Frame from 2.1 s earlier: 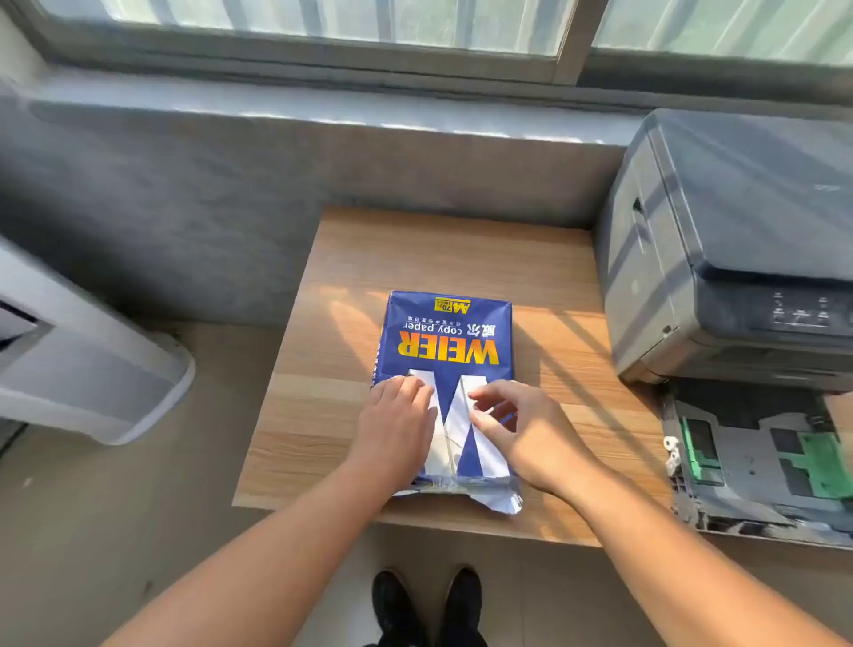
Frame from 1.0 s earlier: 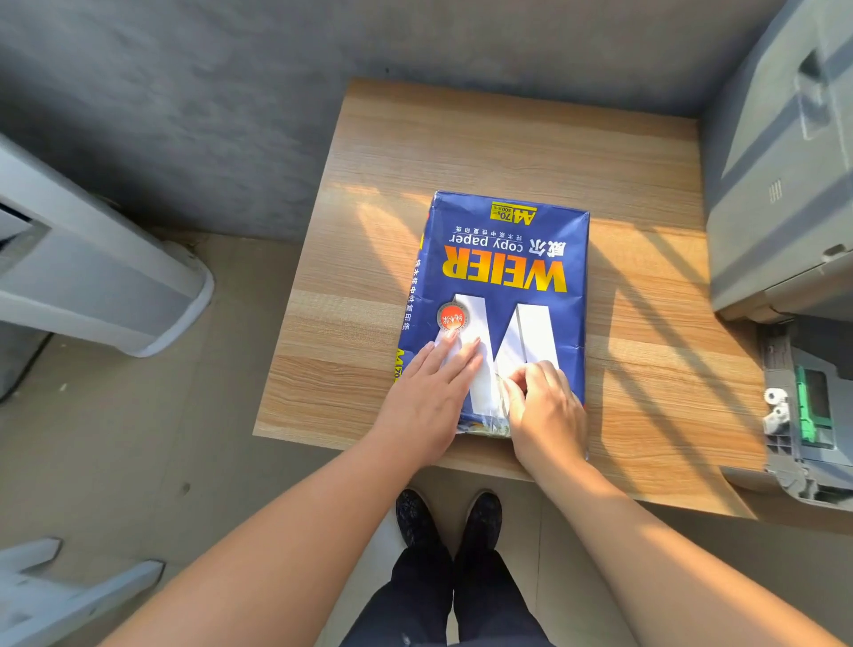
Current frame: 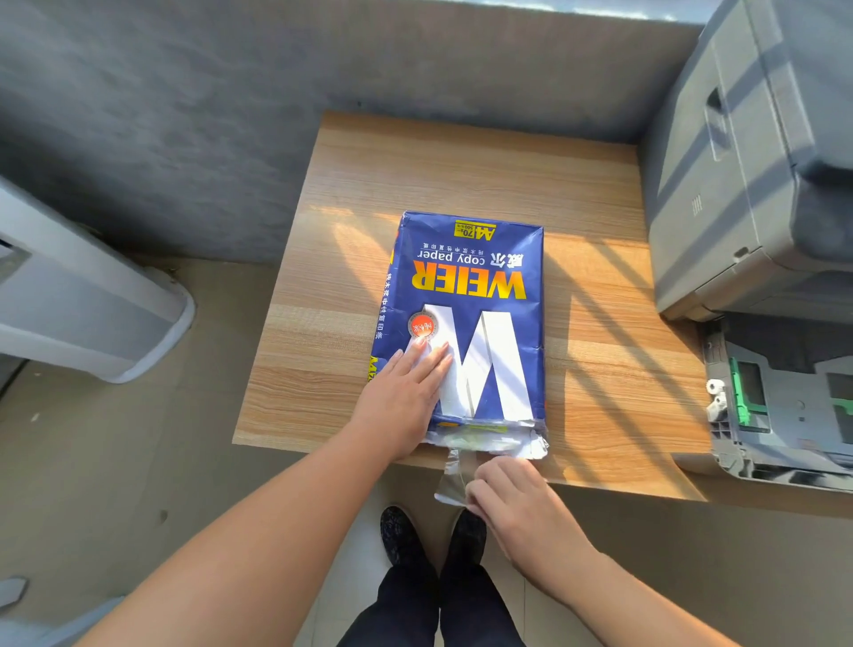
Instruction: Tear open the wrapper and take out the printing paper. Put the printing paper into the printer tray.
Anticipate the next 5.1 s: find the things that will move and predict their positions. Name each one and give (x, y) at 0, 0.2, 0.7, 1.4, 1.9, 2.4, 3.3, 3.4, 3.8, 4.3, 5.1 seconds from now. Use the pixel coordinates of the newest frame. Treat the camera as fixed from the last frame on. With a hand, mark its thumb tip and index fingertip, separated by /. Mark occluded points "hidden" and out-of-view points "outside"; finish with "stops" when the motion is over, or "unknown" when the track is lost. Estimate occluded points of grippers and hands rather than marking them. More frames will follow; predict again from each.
stack of white paper: hidden hidden hidden hidden hidden (506, 445) (472, 447) (470, 453) (455, 461) (447, 479) outside
left hand: (433, 391)/(447, 349) (436, 390)/(447, 350) (459, 437)/(444, 371) (435, 405)/(432, 361) (426, 404)/(427, 362) (421, 403)/(425, 360) (412, 404)/(416, 365) (411, 409)/(414, 367) (373, 434)/(381, 422) (373, 461)/(367, 426) outside/(406, 630)
right hand: (479, 495)/(483, 499) (475, 507)/(478, 511) (492, 571)/(482, 533) (528, 427)/(531, 425) (530, 428)/(531, 431) (538, 441)/(544, 442) (529, 456)/(519, 456) (528, 470)/(519, 471) (514, 445)/(520, 420) (504, 486)/(526, 434) outside/(614, 625)

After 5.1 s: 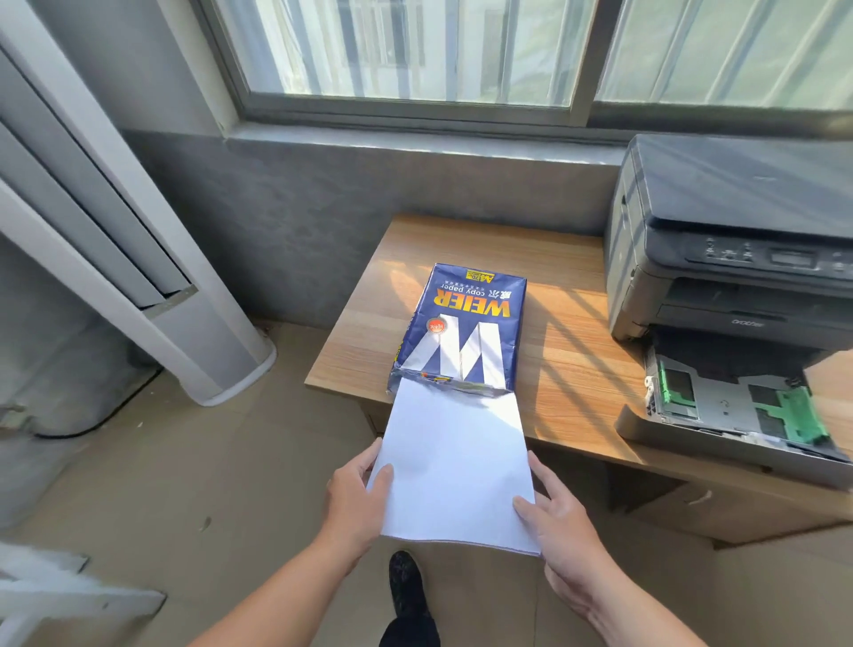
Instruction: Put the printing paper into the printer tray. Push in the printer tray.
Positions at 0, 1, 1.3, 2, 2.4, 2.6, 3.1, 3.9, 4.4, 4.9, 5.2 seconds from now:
stack of white paper: (457, 460) outside outside outside outside outside outside outside stops
printer paper tray: (733, 407) (733, 407) (733, 407) (733, 407) (733, 407) (733, 407) (733, 407) (733, 407) (733, 407) (733, 407) (716, 419)
left hand: (386, 472)/(395, 439) (667, 403)/(653, 374) (709, 434)/(680, 408) (713, 422)/(679, 405) (702, 424)/(677, 410) (703, 422)/(681, 408) (694, 429)/(678, 412) (682, 373)/(668, 368) (673, 379)/(673, 369) (691, 376)/(677, 364) (727, 458)/(721, 447)
right hand: (514, 505)/(524, 456) (840, 443)/(834, 392) outside/(852, 434) outside outside/(843, 420) (842, 437)/(824, 408) (792, 409)/(786, 384) (807, 415)/(804, 416) (810, 414)/(804, 413) (811, 407)/(811, 411) outside/(848, 464)

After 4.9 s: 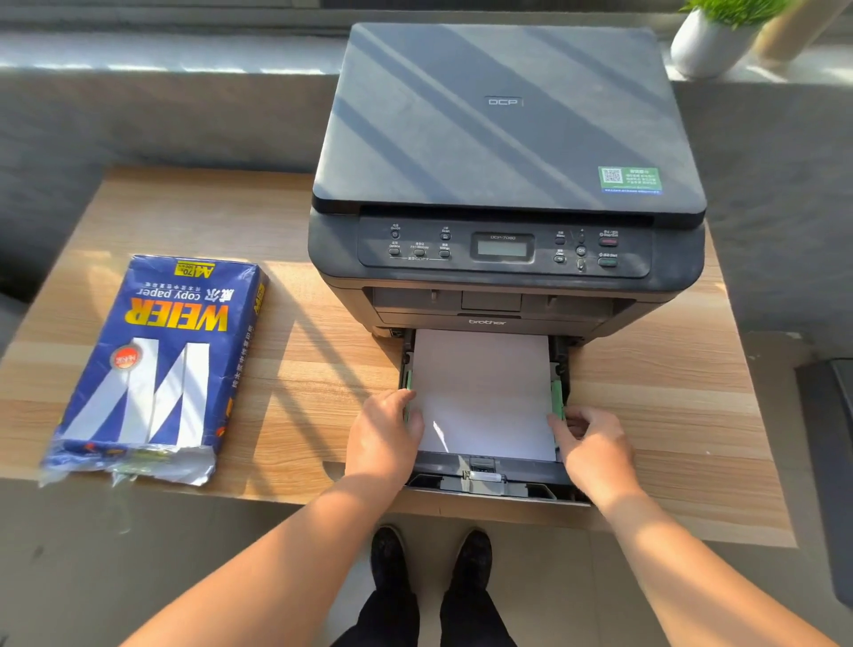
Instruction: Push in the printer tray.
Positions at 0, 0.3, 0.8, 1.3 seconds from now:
printer paper tray: (482, 427) (481, 425) (481, 418) (485, 372)
left hand: (412, 407)/(409, 384) (418, 530)/(420, 511) (409, 530)/(415, 500) (417, 437)/(418, 404)
right hand: (556, 417)/(562, 415) (555, 528)/(553, 514) (557, 537)/(552, 512) (548, 440)/(546, 415)

